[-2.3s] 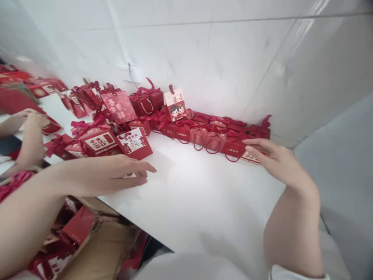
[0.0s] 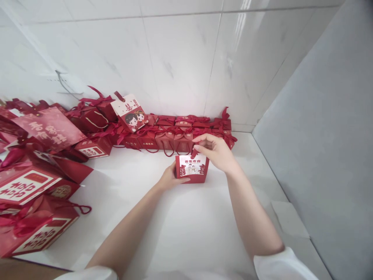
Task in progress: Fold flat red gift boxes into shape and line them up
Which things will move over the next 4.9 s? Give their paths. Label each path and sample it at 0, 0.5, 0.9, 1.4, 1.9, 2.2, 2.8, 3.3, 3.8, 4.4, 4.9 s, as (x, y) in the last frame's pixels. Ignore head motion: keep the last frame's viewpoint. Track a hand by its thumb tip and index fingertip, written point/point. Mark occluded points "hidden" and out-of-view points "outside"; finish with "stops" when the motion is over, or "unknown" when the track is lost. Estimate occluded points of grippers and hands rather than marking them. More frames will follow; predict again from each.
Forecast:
red gift box with white wedding-couple panel: (192, 168) (191, 168) (190, 166) (187, 170) (185, 172) (185, 174) (183, 176) (186, 175) (188, 175) (198, 164) (195, 162)
left hand: (190, 180)/(186, 161) (188, 178)/(187, 163) (179, 166)/(180, 153) (186, 160)/(183, 159) (184, 162)/(183, 163) (183, 165)/(182, 167) (179, 166)/(178, 166) (190, 164)/(187, 165) (190, 163)/(184, 170) (186, 157)/(190, 154) (182, 155)/(186, 154)
right hand: (195, 147)/(194, 143) (195, 154)/(203, 119) (196, 152)/(207, 118) (192, 162)/(178, 139) (190, 164)/(190, 161) (191, 163)/(192, 167) (193, 161)/(187, 161) (193, 160)/(183, 158) (188, 157)/(186, 153) (211, 147)/(212, 147) (221, 150)/(220, 152)

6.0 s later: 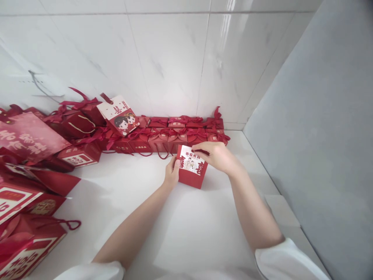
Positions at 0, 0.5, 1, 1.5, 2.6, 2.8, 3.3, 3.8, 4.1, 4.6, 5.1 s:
red gift box with white wedding-couple panel: (192, 166) (193, 167) (192, 167) (193, 166) (190, 158) (188, 159) (188, 157) (189, 157) (189, 157) (186, 158) (184, 158)
left hand: (178, 160)/(182, 157) (179, 160)/(183, 157) (179, 160)/(183, 156) (179, 160)/(182, 157) (176, 159)/(179, 155) (173, 158)/(178, 155) (174, 158)/(177, 155) (175, 158)/(178, 156) (175, 159)/(173, 152) (193, 175)/(173, 149) (175, 157)/(174, 153)
right hand: (198, 152)/(191, 150) (198, 152)/(190, 153) (201, 154)/(195, 151) (205, 153)/(206, 155) (200, 159)/(197, 152) (200, 158)/(196, 153) (201, 156)/(196, 151) (201, 157)/(197, 152) (202, 158)/(199, 152) (197, 168)/(194, 156) (196, 161)/(194, 151)

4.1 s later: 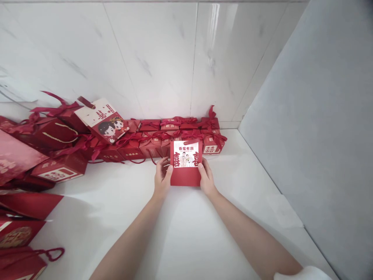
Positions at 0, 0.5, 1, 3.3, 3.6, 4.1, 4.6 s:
red gift box with white wedding-couple panel: (186, 163) (182, 164) (180, 164) (190, 171) (182, 161) (180, 160) (178, 167)
left hand: (171, 166)/(168, 159) (191, 183)/(168, 156) (170, 165)/(169, 159) (181, 181)/(175, 164) (174, 170)/(172, 159) (167, 167)/(172, 161) (163, 168)/(157, 154)
right hand: (200, 164)/(196, 157) (194, 175)/(191, 162) (193, 167)/(190, 156) unknown

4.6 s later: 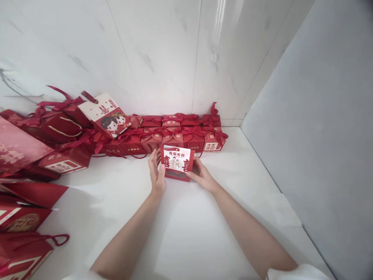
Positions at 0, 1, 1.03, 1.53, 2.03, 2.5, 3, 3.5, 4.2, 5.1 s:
red gift box with white wedding-couple panel: (177, 163) (174, 167) (174, 166) (175, 167) (171, 165) (180, 155) (165, 160) (169, 160) (179, 149) (186, 168)
left hand: (163, 163)/(157, 150) (179, 148)/(177, 148) (178, 150)/(176, 150) (175, 152)/(173, 153) (165, 160)/(167, 157) (168, 173)/(168, 154) (180, 179)/(177, 165) unknown
right hand: (187, 172)/(187, 157) (185, 174)/(184, 158) (185, 174)/(184, 159) (185, 175)/(184, 157) (180, 180)/(184, 154) (189, 171)/(186, 159) (204, 168)/(191, 151) (206, 163)/(196, 148) (195, 160)/(191, 165) (206, 155)/(195, 156)

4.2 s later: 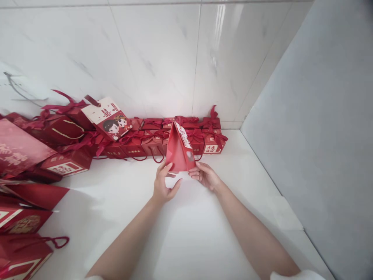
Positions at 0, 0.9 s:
red gift box with white wedding-couple panel: (180, 152) (186, 170)
left hand: (178, 180)/(169, 166) (189, 191)/(195, 181)
right hand: (196, 163)/(192, 168) (206, 157)/(195, 158)

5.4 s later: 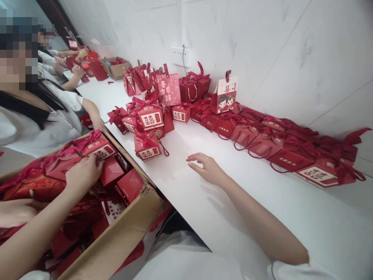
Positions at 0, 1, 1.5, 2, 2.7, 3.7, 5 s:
plain red folding gift box: (111, 171) (105, 184) (103, 179) (87, 159) (100, 152) (100, 150) (119, 164)
left hand: (106, 159)/(96, 160) (117, 182)/(113, 160) (104, 183)/(109, 158) (81, 161)/(80, 133) (101, 148)/(100, 130) (88, 139)/(91, 128) (122, 182)/(125, 131)
right hand: (190, 163)/(186, 162) (188, 167)/(184, 166) (184, 167)/(180, 166) (180, 168)/(177, 167) (184, 169)/(181, 168) (186, 171)/(183, 171) (124, 185)/(93, 123)

